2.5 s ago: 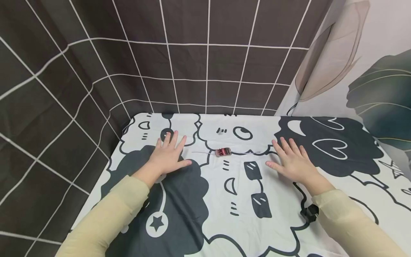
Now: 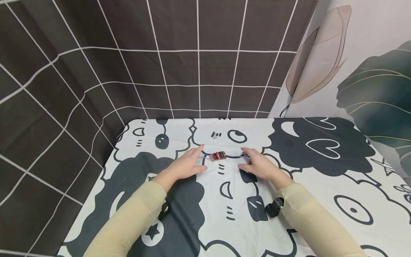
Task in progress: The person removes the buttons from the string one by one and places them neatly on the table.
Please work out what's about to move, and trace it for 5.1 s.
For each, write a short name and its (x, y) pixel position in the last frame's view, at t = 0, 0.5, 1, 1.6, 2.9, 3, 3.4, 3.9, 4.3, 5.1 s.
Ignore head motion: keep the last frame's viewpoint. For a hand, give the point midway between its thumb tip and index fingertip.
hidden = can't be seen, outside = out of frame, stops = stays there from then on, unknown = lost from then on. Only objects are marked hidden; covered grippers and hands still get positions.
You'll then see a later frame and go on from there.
left hand: (208, 156) (209, 155) (212, 156) (213, 156) (215, 157) (215, 157) (216, 157) (217, 158) stops
right hand: (243, 157) (234, 158) (231, 157) (228, 157) (224, 155) (225, 155) (225, 156) stops

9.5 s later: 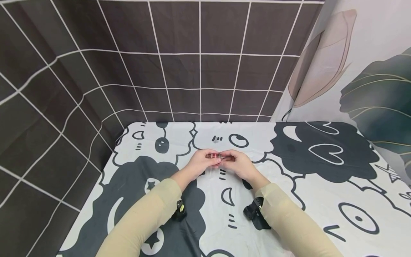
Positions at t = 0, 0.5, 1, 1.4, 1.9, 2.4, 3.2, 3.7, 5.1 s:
round brown button: hidden hidden (223, 156) (225, 157) (227, 157) (228, 157) (232, 157) (234, 157) (243, 154)
right hand: (222, 160) (223, 160) (224, 160) (226, 159) (227, 159) (229, 159) (232, 158) (235, 158) (244, 155)

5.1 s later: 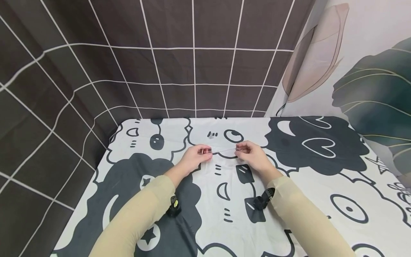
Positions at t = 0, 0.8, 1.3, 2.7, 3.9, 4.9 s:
round brown button: (238, 149) (245, 149) (248, 149) (262, 149) (277, 149) (287, 151)
right hand: (239, 150) (245, 150) (248, 149) (264, 150) (281, 149) (292, 152)

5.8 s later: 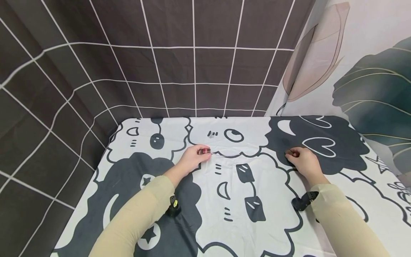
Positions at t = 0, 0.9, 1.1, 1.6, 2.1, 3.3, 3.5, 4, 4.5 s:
right hand: (292, 155) (292, 155) (293, 154) (292, 149) (272, 148) (251, 152) (247, 152) (239, 152) (234, 154)

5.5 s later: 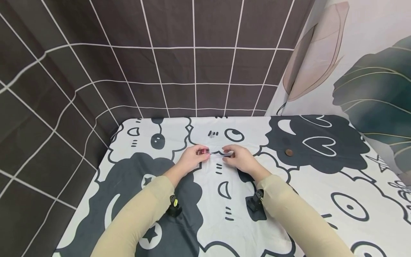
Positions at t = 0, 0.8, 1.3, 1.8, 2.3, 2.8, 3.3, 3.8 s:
small dark translucent button: hidden hidden hidden (211, 152) (216, 153) (229, 151) (232, 151) (237, 151)
right hand: (225, 154) (215, 154) (212, 154) (211, 154) (218, 153) (230, 151) (234, 152) (240, 151)

